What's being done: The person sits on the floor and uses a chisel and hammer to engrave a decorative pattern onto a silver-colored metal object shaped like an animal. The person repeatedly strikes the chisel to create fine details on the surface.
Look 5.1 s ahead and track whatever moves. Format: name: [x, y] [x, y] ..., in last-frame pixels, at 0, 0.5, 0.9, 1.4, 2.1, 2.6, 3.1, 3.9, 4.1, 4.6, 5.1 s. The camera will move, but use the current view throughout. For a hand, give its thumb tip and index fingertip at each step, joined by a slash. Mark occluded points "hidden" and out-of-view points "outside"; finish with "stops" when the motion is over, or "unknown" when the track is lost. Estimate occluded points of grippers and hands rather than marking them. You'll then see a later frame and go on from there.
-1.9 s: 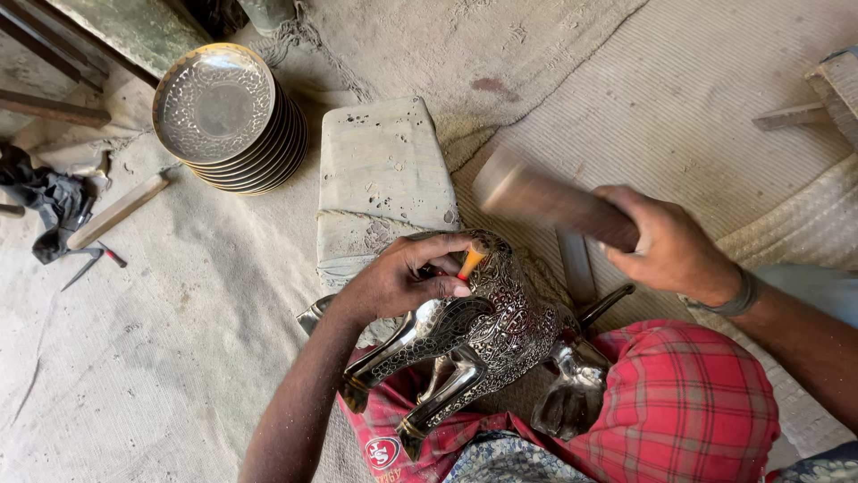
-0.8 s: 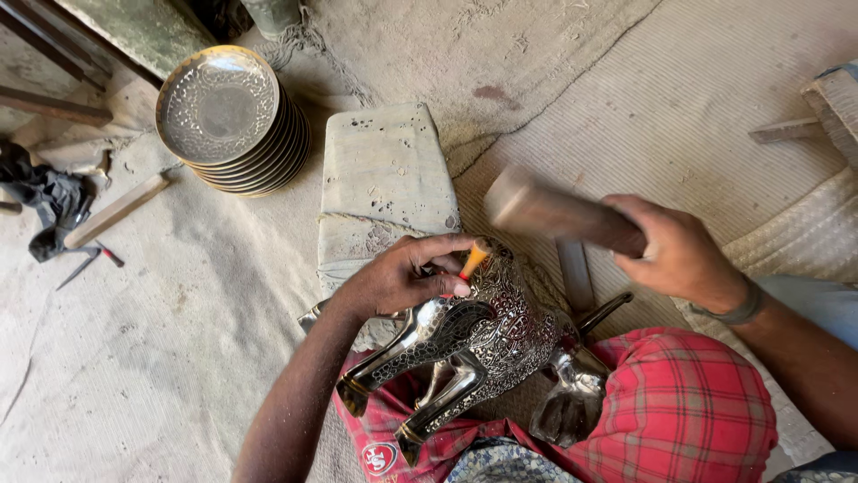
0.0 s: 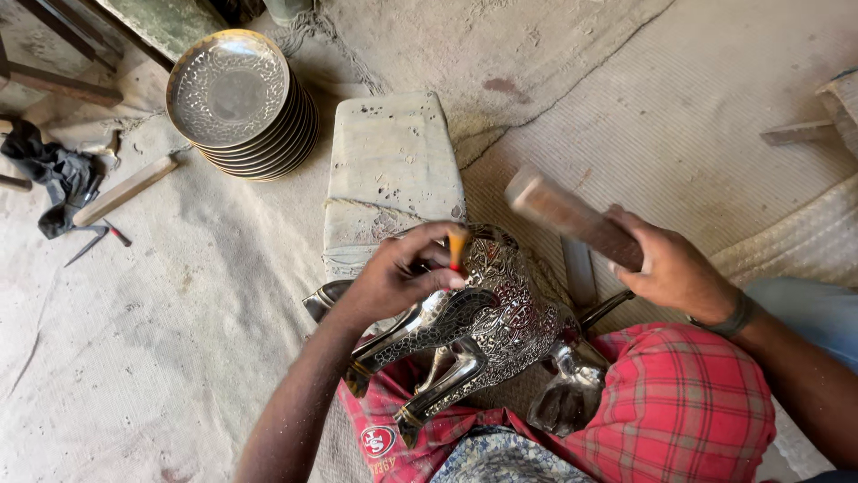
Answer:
wooden striking stick: [585, 223] [579, 227] [586, 223] [627, 179] [586, 231] [676, 177] [583, 225] [679, 161] [662, 169] [591, 241] [570, 244]
orange and red chisel: [456, 254] [466, 268] [468, 268] [469, 269] [469, 270] [468, 269] [469, 280] [469, 282] [470, 282] [466, 286] [447, 224]
left hand: [455, 284]/[464, 235] [461, 291]/[476, 246] [462, 294]/[477, 246] [463, 297]/[479, 251] [461, 295]/[486, 249] [460, 295]/[484, 249] [462, 305]/[486, 260] [461, 312]/[486, 267] [460, 311]/[486, 265] [458, 314]/[486, 271] [447, 256]/[452, 198]
right hand: [613, 264]/[600, 216] [620, 250]/[617, 205] [633, 250]/[630, 192] [630, 254]/[629, 204] [632, 260]/[623, 203] [634, 254]/[626, 200] [618, 251]/[607, 211] [628, 247]/[625, 217] [625, 250]/[626, 217] [627, 242]/[623, 214] [616, 263]/[603, 219]

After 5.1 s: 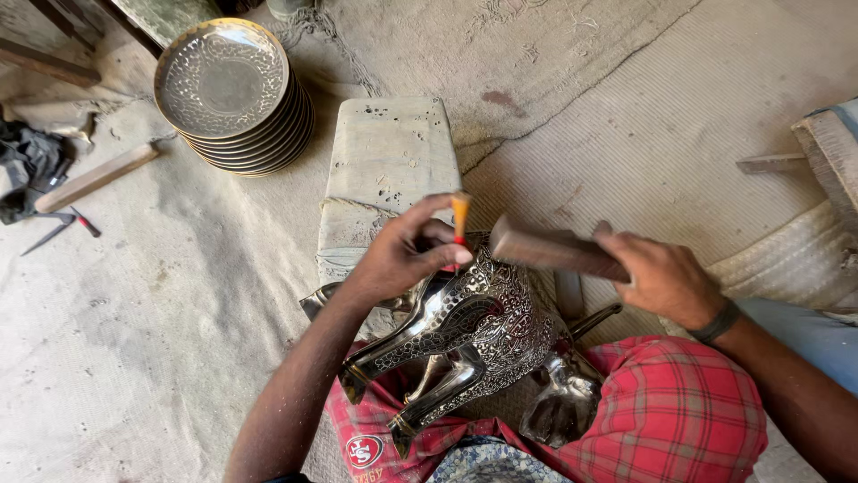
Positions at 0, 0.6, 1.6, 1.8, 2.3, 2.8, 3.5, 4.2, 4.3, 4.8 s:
wooden striking stick: [570, 252] [664, 167] [579, 230] [580, 230] [596, 211] [688, 173] [575, 235] [629, 182] [574, 222] [588, 219]
orange and red chisel: [460, 224] [483, 250] stops
left hand: [459, 255]/[466, 199] [471, 277]/[492, 231] [466, 276]/[493, 233] [465, 276]/[493, 233] [466, 276]/[492, 232] [466, 272]/[487, 227] [471, 273]/[496, 229] [466, 273]/[491, 228] stops
right hand: [613, 273]/[603, 229] [601, 251]/[609, 230] [611, 266]/[604, 226] [608, 270]/[603, 231] [615, 264]/[607, 229] [612, 253]/[622, 234] [601, 284]/[595, 238] [606, 260]/[600, 223] [608, 264]/[601, 222] [608, 269]/[610, 234]

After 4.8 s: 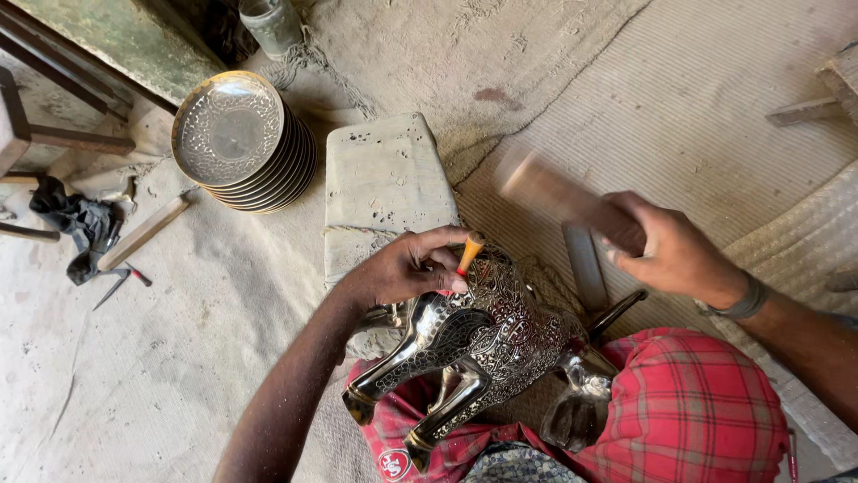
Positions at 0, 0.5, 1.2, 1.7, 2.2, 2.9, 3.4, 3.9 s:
wooden striking stick: [581, 207] [600, 186] [564, 228] [610, 164] [607, 167] [555, 205] [586, 168] [576, 259]
orange and red chisel: [468, 256] [468, 255] [462, 250] [461, 245] [457, 247] [449, 248] [445, 247] [452, 238]
left hand: [453, 284]/[477, 232] [452, 283]/[475, 234] [453, 277]/[472, 226] [452, 275]/[470, 228] [448, 276]/[467, 231] [442, 277]/[460, 229] [440, 277]/[458, 233] [444, 266]/[461, 222]
right hand: [609, 258]/[605, 221] [611, 254]/[599, 215] [617, 272]/[600, 220] [603, 247]/[588, 209] [589, 243]/[591, 211] [582, 253]/[575, 211] [591, 242]/[593, 208] [601, 277]/[582, 231]

